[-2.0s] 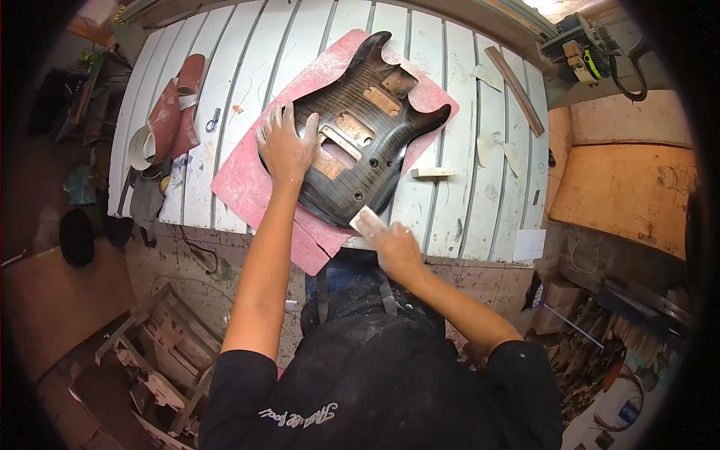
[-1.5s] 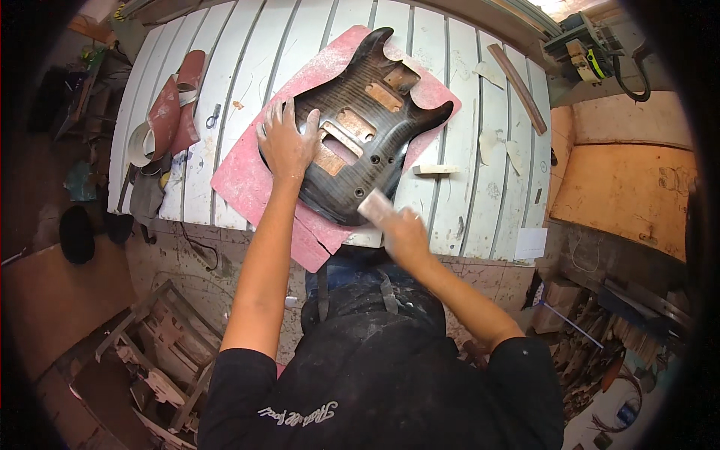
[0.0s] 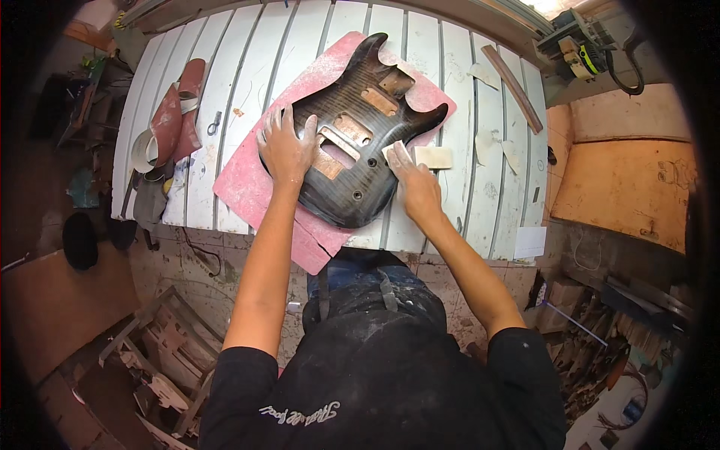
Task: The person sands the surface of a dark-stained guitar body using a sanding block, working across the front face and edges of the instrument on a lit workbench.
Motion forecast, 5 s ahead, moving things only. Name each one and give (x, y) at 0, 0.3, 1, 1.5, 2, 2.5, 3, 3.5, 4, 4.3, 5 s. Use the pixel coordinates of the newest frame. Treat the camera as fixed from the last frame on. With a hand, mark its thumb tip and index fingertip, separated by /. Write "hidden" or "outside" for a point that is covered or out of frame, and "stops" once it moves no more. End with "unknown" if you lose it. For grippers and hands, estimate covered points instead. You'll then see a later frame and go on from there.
sandpaper-wrapped sanding block: (396, 156) (363, 206) (382, 174) (360, 203) (361, 197) (376, 180) (391, 162) (393, 148) (397, 133) (395, 134) (366, 184)
right hand: (401, 185)/(385, 160) (381, 222)/(355, 204) (386, 203)/(373, 181) (376, 219)/(357, 197) (379, 216)/(358, 191) (385, 202)/(365, 178) (391, 188)/(374, 164) (397, 174)/(377, 148) (398, 161)/(385, 144) (404, 157)/(384, 137) (389, 197)/(364, 177)

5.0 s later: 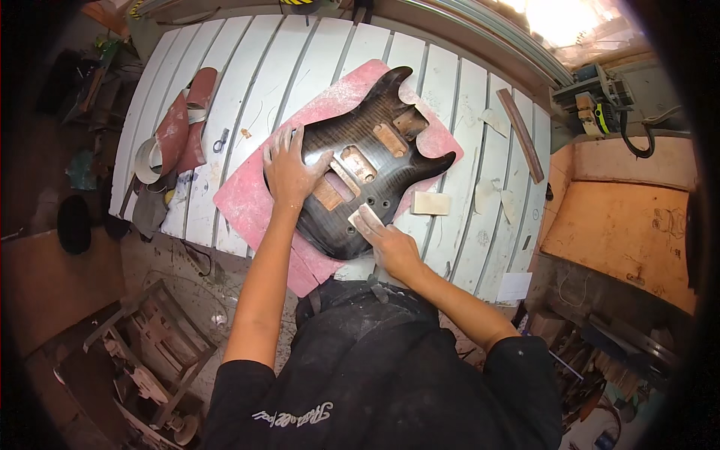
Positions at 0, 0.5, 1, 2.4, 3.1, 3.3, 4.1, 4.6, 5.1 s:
sandpaper-wrapped sanding block: (366, 220) (386, 203) (378, 205) (420, 171) (395, 189) (436, 169) (455, 166) (452, 164) (452, 155)
left hand: (330, 153)/(298, 125) (328, 151)/(296, 125) (326, 147)/(298, 124) (434, 377)/(442, 343) (336, 149)/(319, 118) stops
right hand: (387, 236)/(365, 214) (399, 224)/(379, 200) (388, 224)/(370, 199) (418, 195)/(408, 173) (409, 206)/(395, 182) (424, 187)/(420, 172) (448, 179)/(447, 164) (452, 189)/(451, 156) (446, 179)/(444, 149)

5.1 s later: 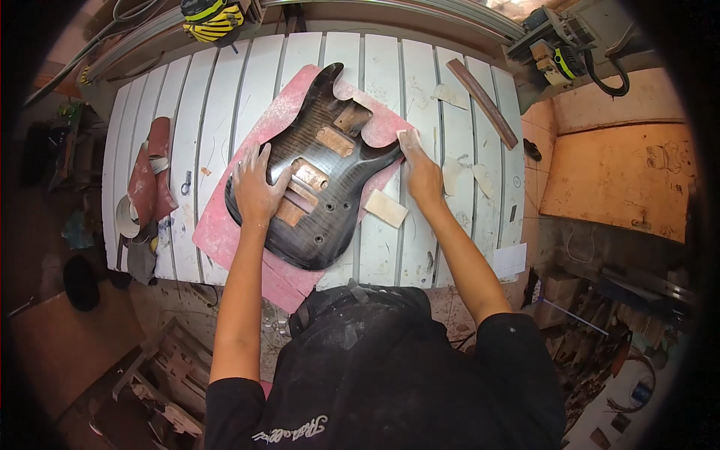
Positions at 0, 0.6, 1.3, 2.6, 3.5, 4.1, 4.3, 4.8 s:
sandpaper-wrapped sanding block: (408, 142) (382, 172) (399, 156) (386, 157) (378, 164) (394, 151) (396, 151) (428, 138)
cream rectangular sanding block: (386, 208) (375, 214) (374, 228) stops
right hand: (408, 168)/(399, 138) (393, 188)/(383, 161) (397, 184)/(389, 158) (391, 176)/(377, 152) (395, 179)/(382, 156) (397, 172)/(384, 144) (404, 169)/(390, 142) (426, 157)/(416, 130)

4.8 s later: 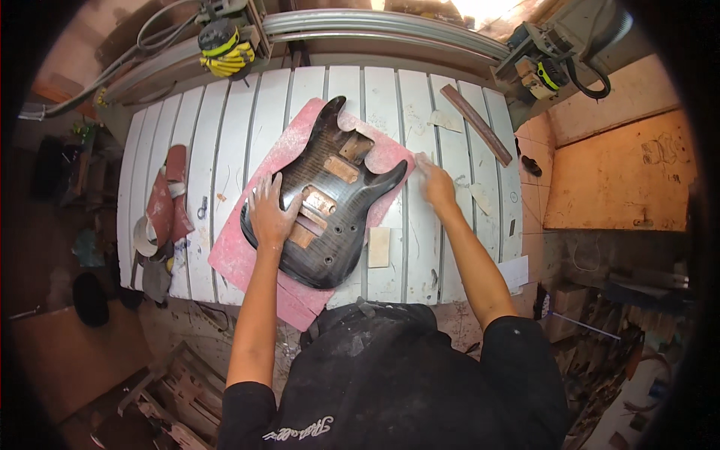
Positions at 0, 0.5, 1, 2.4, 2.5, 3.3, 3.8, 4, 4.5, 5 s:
sandpaper-wrapped sanding block: (423, 162) (417, 216) (406, 245) (395, 188) (402, 176) (403, 177) (394, 190) (406, 173) (396, 191) (402, 177)
left hand: (300, 197)/(275, 176) (426, 205)/(404, 171) (400, 235)/(396, 227) (321, 193)/(287, 171) stops
right hand: (422, 180)/(411, 156) (448, 224)/(447, 199) (412, 239)/(398, 230) (398, 199)/(392, 185) (401, 193)/(395, 179) (401, 193)/(395, 178) (398, 202)/(390, 187) (404, 189)/(398, 172) (402, 202)/(393, 185) (404, 191)/(395, 176)

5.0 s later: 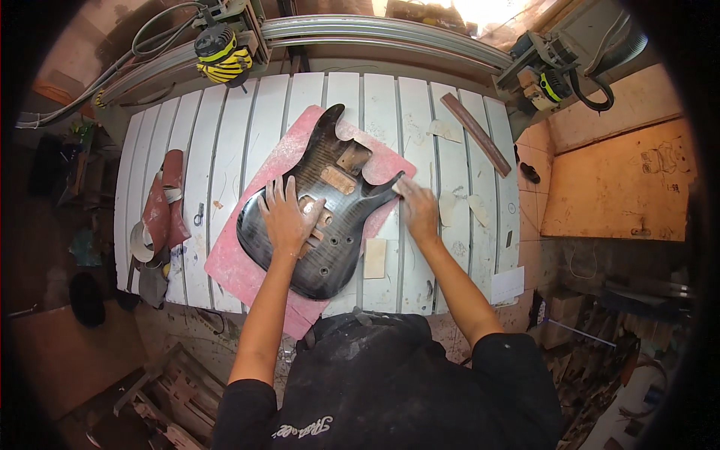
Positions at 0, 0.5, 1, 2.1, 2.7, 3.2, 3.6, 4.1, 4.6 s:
sandpaper-wrapped sanding block: (403, 188) (399, 191) (371, 220) (369, 217) (397, 196) (394, 186) (373, 190) (368, 200) (372, 188)
right hand: (404, 202)/(396, 186) (399, 207)/(391, 190) (383, 228)/(373, 212) (379, 228)/(368, 214) (397, 211)/(387, 193) (393, 206)/(383, 183) (376, 206)/(367, 186) (374, 211)/(366, 192) (377, 205)/(367, 184)

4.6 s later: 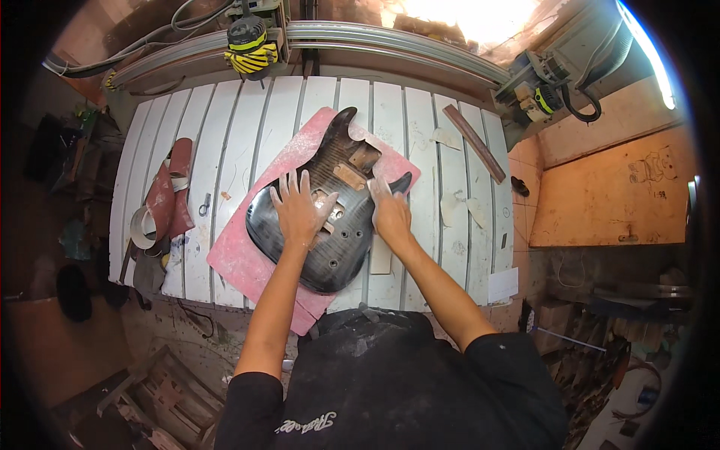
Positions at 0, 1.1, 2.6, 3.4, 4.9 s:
sandpaper-wrapped sanding block: (378, 188) (385, 193) (401, 187) stops
right hand: (383, 204)/(374, 184) (385, 202)/(379, 186) (401, 206)/(390, 184) (411, 201)/(403, 178) (405, 202)/(400, 179)

